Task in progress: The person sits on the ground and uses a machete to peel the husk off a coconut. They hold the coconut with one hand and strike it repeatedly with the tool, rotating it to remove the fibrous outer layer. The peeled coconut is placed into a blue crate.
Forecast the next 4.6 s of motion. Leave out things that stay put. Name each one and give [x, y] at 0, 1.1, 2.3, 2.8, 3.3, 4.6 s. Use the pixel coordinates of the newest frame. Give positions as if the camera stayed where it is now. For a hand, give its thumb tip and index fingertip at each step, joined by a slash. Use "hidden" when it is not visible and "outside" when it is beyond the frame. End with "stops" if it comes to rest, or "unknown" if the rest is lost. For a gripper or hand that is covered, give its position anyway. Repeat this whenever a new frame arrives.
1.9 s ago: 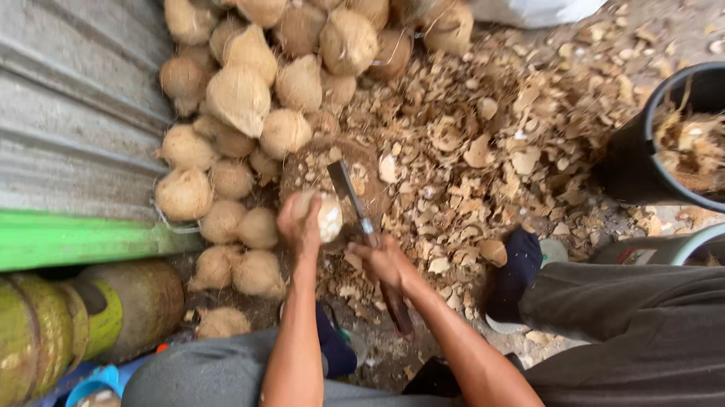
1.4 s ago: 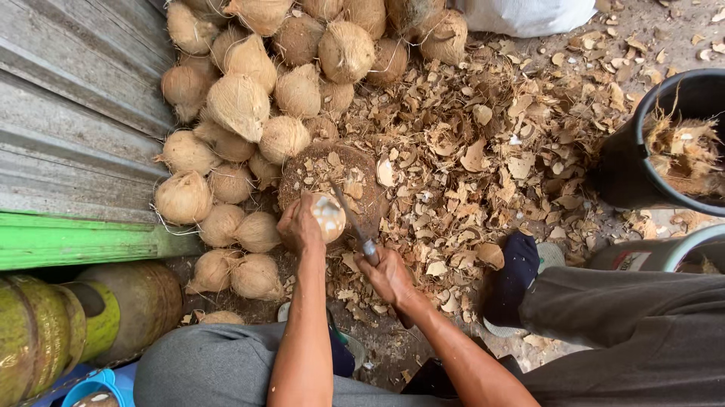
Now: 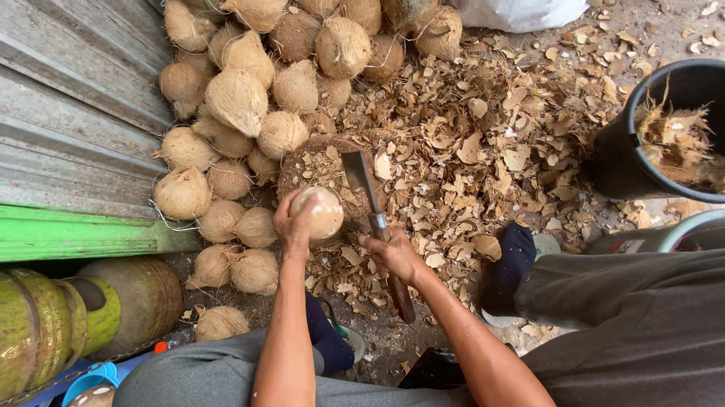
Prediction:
machete with wooden handle: [378, 222] [365, 233] [365, 235] [361, 227] [369, 228] [372, 237]
left hand: [316, 197]/[305, 189] [305, 187]/[315, 203] [308, 180]/[314, 199] [331, 192]/[291, 174] [307, 183]/[311, 187] [309, 193]/[313, 183]
right hand: [360, 235]/[375, 247] [357, 243]/[362, 249] [361, 244]/[366, 256] [348, 248]/[362, 259] [357, 239]/[368, 252] [360, 236]/[369, 248]

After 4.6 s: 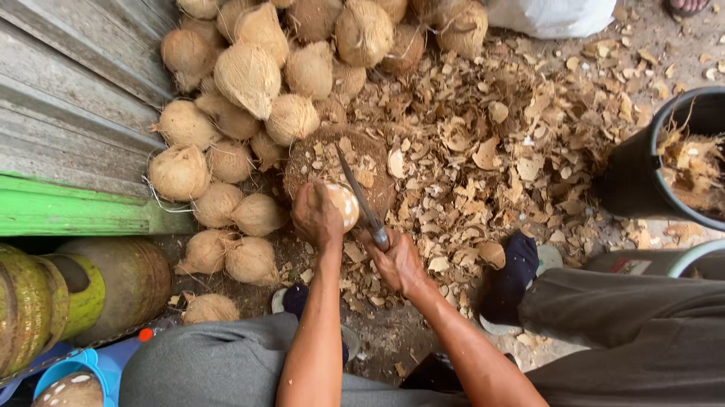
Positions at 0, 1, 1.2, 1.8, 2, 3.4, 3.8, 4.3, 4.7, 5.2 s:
machete with wooden handle: [379, 235] [382, 225] [381, 224] [366, 220] [378, 219] [372, 225] [375, 228] [377, 229] [380, 224] [396, 210]
left hand: [317, 187]/[321, 176] [312, 183]/[311, 182] [307, 185]/[310, 176] [307, 187]/[315, 192] [310, 183]/[316, 186] [317, 180]/[307, 179] [317, 176]/[311, 183] [323, 177]/[311, 176] [319, 173]/[315, 169] [335, 191]/[311, 186]
right hand: [368, 233]/[375, 246] [371, 240]/[372, 255] [373, 245]/[385, 245] [363, 247]/[370, 255] [366, 243]/[380, 251] [367, 243]/[368, 253] [363, 237]/[365, 246] [366, 250]/[371, 256] [367, 245]/[375, 244] [382, 232]/[380, 223]

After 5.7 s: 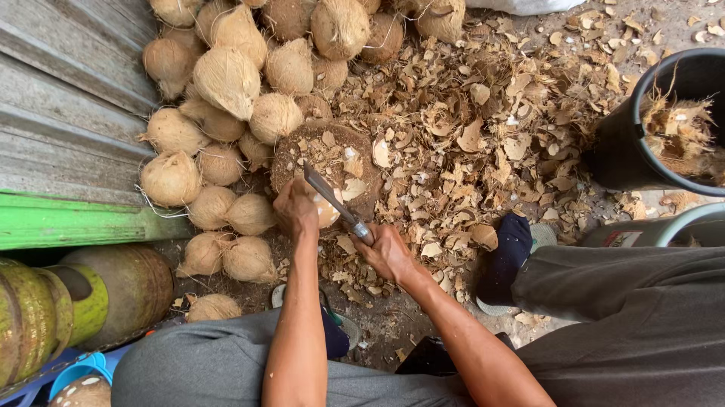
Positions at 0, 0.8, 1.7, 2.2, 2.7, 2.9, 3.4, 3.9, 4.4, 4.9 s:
machete with wooden handle: [360, 230] [372, 218] [375, 224] [359, 237] [375, 229] [362, 237] [376, 215] [372, 217] [367, 225] [362, 231]
smooth coconut with white spots: [314, 203] [315, 208] [316, 215] [315, 210] [311, 219] [310, 219] [313, 214] [314, 200] [313, 208] [310, 208]
left hand: [296, 187]/[310, 196] [313, 179]/[292, 180] [299, 192]/[298, 196] [302, 189]/[300, 199] [305, 193]/[291, 197] [298, 193]/[295, 200] [299, 188]/[293, 191] [301, 184]/[294, 190] [288, 191]/[294, 186] [288, 187]/[294, 186]
right hand: [359, 239]/[370, 250] [361, 229]/[367, 230] [364, 235]/[367, 245] [358, 246]/[366, 257] [364, 240]/[368, 238] [351, 246]/[352, 245] [363, 226]/[373, 239] [365, 231]/[364, 235] [360, 238]/[363, 248] [355, 241]/[365, 252]

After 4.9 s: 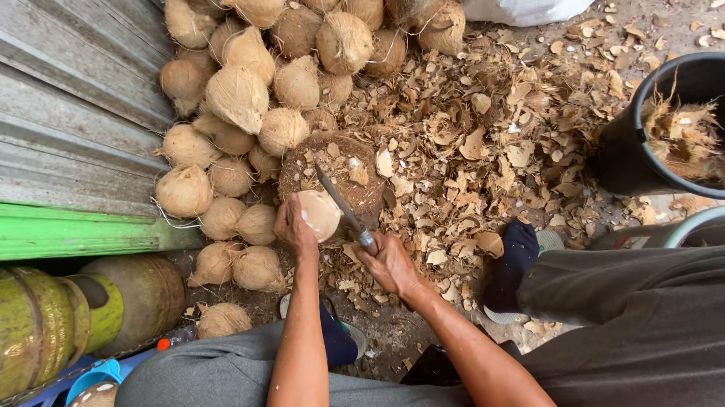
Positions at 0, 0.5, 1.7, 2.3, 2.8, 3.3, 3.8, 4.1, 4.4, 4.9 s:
machete with wooden handle: [365, 237] [362, 239] [423, 221] [424, 218] [403, 229] [382, 239] [379, 229] [383, 238] [382, 239] [361, 216]
smooth coconut with white spots: [314, 216] [308, 218] outside outside hidden hidden hidden hidden hidden hidden
large pale fibrous coconut: [237, 98] [237, 98] [237, 98] [237, 98] [237, 98] [237, 98] [237, 98] [239, 84] [241, 87] [225, 128]
left hand: [292, 196]/[297, 195] [302, 198]/[290, 200] outside outside outside [152, 158]/[135, 145] [237, 109]/[194, 93] [260, 85]/[204, 51] [268, 84]/[219, 51] [222, 110]/[178, 130]
right hand: [358, 248]/[369, 259] [357, 258]/[364, 262] [406, 230]/[410, 233] [408, 228]/[410, 232] [387, 244]/[394, 254] [372, 260]/[375, 263] [376, 238]/[383, 241] [383, 245]/[383, 244] [385, 247]/[384, 250] [354, 229]/[363, 239]

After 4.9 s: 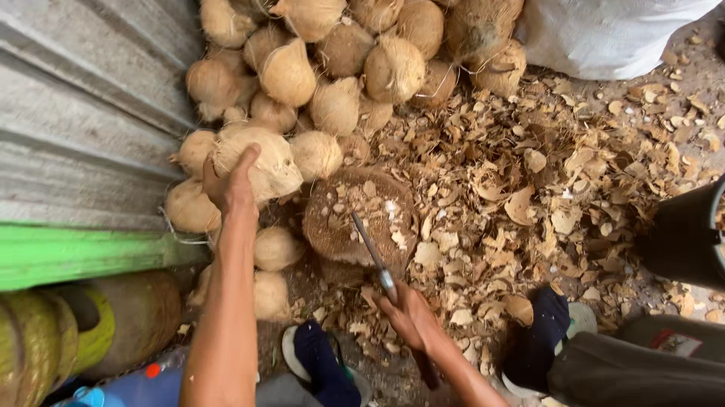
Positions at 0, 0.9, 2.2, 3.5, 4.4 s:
machete with wooden handle: [386, 279] [407, 301] [370, 326] [409, 295] [411, 300]
large pale fibrous coconut: [256, 163] [352, 264] [304, 247] [345, 244] [346, 265]
left hand: [257, 148]/[206, 158] [372, 283]/[309, 250] [349, 216]/[318, 206] [342, 239]/[323, 228] [324, 249]/[331, 233]
right hand: [377, 294]/[384, 305] [396, 327]/[409, 315] [405, 363]/[411, 335] [397, 320]/[408, 334] [404, 324]/[407, 333]

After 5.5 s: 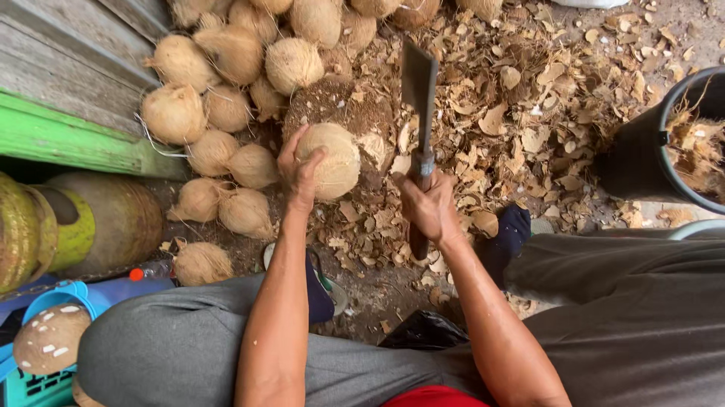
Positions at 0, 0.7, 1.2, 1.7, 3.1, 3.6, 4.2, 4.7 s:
machete with wooden handle: [424, 164] [420, 163] [419, 167] [419, 167] [434, 175] [425, 193] [429, 163] [446, 146]
large pale fibrous coconut: [327, 161] [321, 163] [315, 158] [331, 159] [346, 160] [366, 142] [357, 134] [360, 137]
piece of coconut husk: [372, 148] [372, 148] [360, 142] hidden outside stops
left hand: [322, 153]/[308, 128] [313, 155]/[295, 138] [301, 141]/[292, 133] [340, 147]/[294, 121] [360, 149]/[318, 120] [367, 113]/[351, 114] [342, 99]/[342, 125] [343, 106]/[345, 124]
right hand: [400, 182]/[413, 199] [410, 179]/[425, 174] [370, 151]/[349, 137] [690, 59]/[711, 32] [429, 203]/[439, 193] [414, 208]/[421, 218] [418, 184]/[420, 191] [424, 178]/[429, 199]

